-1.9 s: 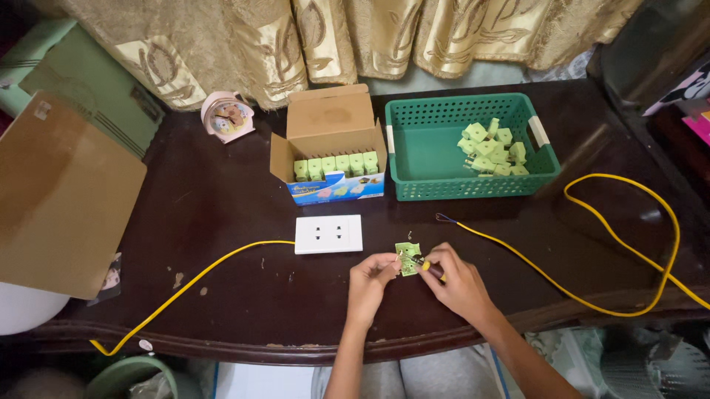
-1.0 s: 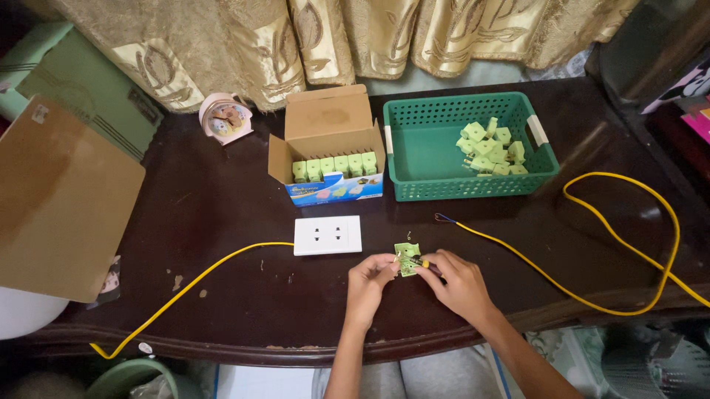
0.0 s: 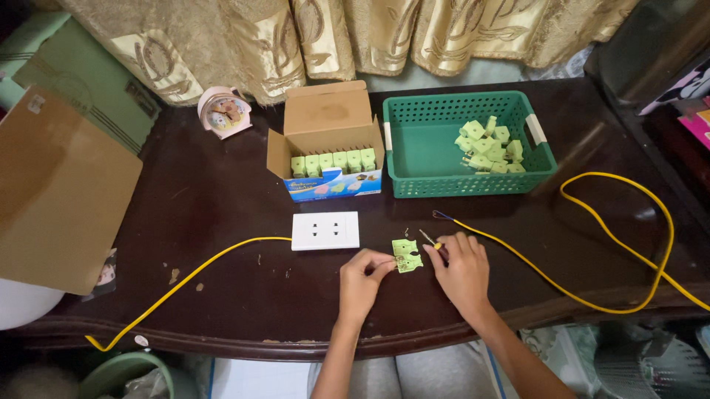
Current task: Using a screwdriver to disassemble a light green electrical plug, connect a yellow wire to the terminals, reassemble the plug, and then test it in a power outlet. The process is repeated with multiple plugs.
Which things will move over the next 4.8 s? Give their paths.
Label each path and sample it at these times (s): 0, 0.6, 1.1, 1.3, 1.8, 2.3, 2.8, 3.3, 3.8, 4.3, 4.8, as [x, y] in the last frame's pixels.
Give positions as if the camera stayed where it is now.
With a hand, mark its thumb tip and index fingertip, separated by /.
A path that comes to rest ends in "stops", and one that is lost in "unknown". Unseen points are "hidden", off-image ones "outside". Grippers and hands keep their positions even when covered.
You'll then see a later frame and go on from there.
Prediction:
left hand: [395, 265]/[394, 258] [393, 263]/[403, 262] [393, 265]/[403, 262] [410, 269]/[408, 260] [394, 261]/[393, 265] [396, 263]/[392, 264] [395, 267]/[404, 264] [408, 268]/[409, 259] [402, 270]/[401, 261] [400, 272]/[398, 258] [400, 270]/[398, 253]
right hand: [426, 248]/[441, 243] [428, 248]/[442, 244] [428, 248]/[442, 244] [427, 248]/[442, 245] [427, 249]/[441, 244] [426, 250]/[441, 245] [426, 248]/[441, 245] [428, 245]/[441, 245] [429, 242]/[443, 242] [394, 249]/[396, 236] [406, 268]/[409, 261]

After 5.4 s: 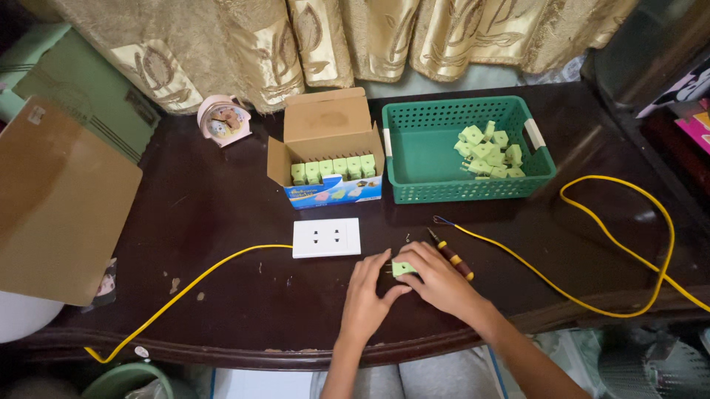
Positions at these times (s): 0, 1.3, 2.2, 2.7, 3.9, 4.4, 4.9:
light green electrical plug: [403, 268] [419, 274] [400, 255] [402, 247] [382, 245] stops
left hand: [407, 286]/[391, 251] [406, 241]/[403, 243] [398, 255]/[389, 250] [401, 267]/[401, 247] [383, 256]/[382, 247] stops
right hand: [400, 276]/[396, 265] [419, 285]/[418, 271] [410, 255]/[404, 249] [411, 254]/[403, 247] [407, 236]/[411, 231] [400, 238]/[405, 237] [399, 237]/[400, 239]

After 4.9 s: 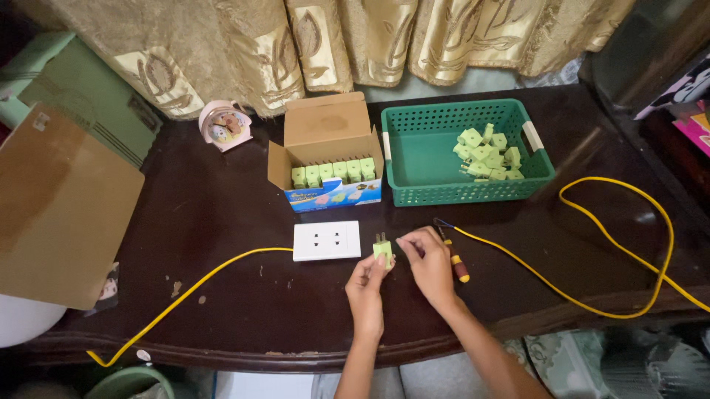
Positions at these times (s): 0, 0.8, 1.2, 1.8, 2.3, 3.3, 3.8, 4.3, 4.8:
yellow and maroon screwdriver: [455, 257] [455, 257] [454, 253] [424, 278] stops
small metal screw: [397, 241] [380, 256] hidden hidden hidden hidden hidden hidden hidden
left hand: [381, 260]/[383, 253] [373, 258]/[382, 260] [367, 258]/[376, 249] [382, 259]/[387, 252] [387, 256]/[390, 250] stops
right hand: [402, 241]/[402, 243] [386, 268]/[381, 258] [443, 252]/[456, 242] [406, 278]/[418, 275] [410, 270]/[420, 267] [406, 273]/[416, 261] [401, 271]/[409, 253] [405, 268]/[409, 255] [408, 271]/[415, 263]

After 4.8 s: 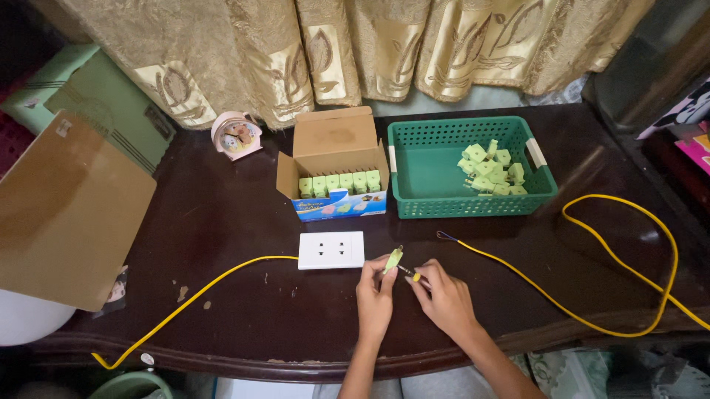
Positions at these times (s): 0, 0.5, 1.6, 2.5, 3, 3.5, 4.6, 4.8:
yellow and maroon screwdriver: [427, 284] [426, 282] [424, 281] [427, 285] [423, 286] [425, 293] [437, 273] [436, 274]
left hand: [393, 268]/[393, 264] [393, 268]/[394, 256] [390, 268]/[393, 262] [393, 270]/[396, 259] [393, 268]/[397, 260] [394, 269]/[400, 259] [333, 183]/[343, 192] [337, 187]/[347, 191]
right hand: [412, 281]/[419, 274] [405, 281]/[410, 255] [412, 276]/[416, 271] [408, 284]/[421, 271] [415, 277]/[412, 285] [418, 279]/[412, 292] [432, 257]/[419, 269] [431, 258]/[418, 270]

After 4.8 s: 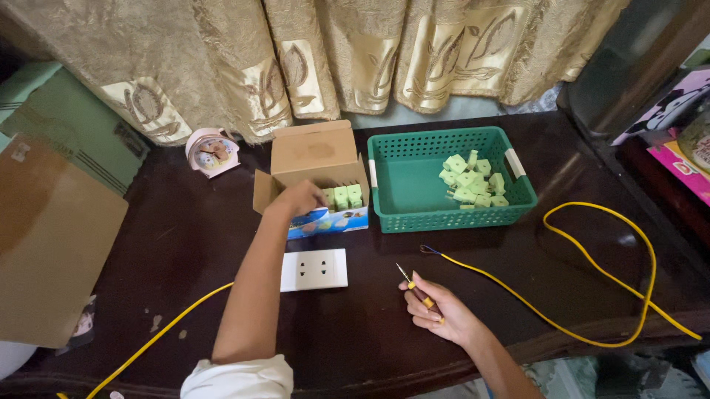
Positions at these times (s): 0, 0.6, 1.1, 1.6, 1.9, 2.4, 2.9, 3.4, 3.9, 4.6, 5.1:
yellow and maroon screwdriver: [419, 294] [419, 293] [420, 295] [420, 295] [420, 291] [419, 291] [417, 279] [432, 261] [418, 258] [411, 255] [404, 257]
light green electrical plug: hidden hidden hidden hidden hidden hidden [409, 221] [398, 275] stops
left hand: [317, 204]/[328, 207] [347, 192]/[329, 209] [362, 195]/[341, 210] [394, 191]/[397, 192] [403, 204]/[403, 201] [400, 204]/[401, 202] [399, 213]/[404, 211] [389, 271]/[393, 265] [404, 287]/[397, 269] stops
right hand: [414, 276]/[401, 289] [415, 276]/[401, 290] [415, 277]/[401, 290] [415, 277]/[401, 291] [415, 273]/[401, 286] [414, 274]/[400, 287] [416, 276]/[403, 268] [432, 266]/[431, 252] [417, 252]/[419, 243] [407, 249]/[408, 236] [402, 248]/[404, 233]

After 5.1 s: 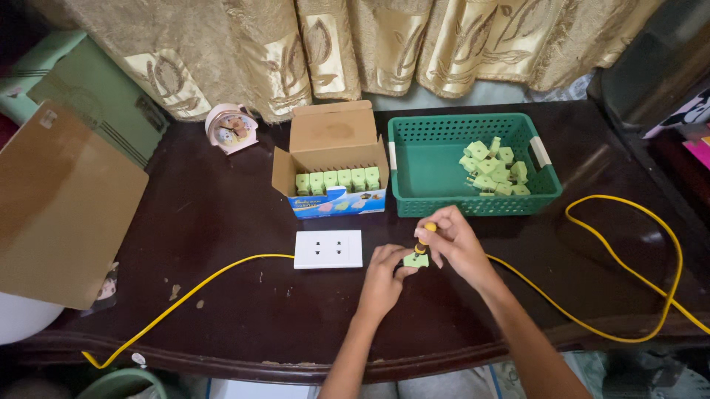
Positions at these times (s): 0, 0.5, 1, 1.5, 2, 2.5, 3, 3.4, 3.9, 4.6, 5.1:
yellow and maroon screwdriver: [424, 241] [419, 238] [422, 238] [422, 240] [424, 243] [425, 242] [428, 243] [425, 238] [422, 239] [430, 239] [442, 240]
left hand: [417, 269]/[414, 254] [416, 267]/[414, 252] [415, 267]/[411, 250] [415, 268]/[411, 250] [413, 268]/[410, 247] [415, 270]/[411, 249] [415, 271]/[406, 242] [416, 271]/[405, 242] [416, 271]/[406, 241] [415, 271]/[405, 241] [413, 284]/[401, 250]
right hand: [422, 231]/[425, 218] [431, 224]/[417, 206] [430, 225]/[418, 212] [423, 227]/[422, 220] [421, 230]/[429, 224] [425, 232]/[430, 220] [425, 234]/[434, 217] [434, 224]/[422, 213] [429, 232]/[422, 219] [427, 230]/[425, 220] [453, 224]/[448, 224]

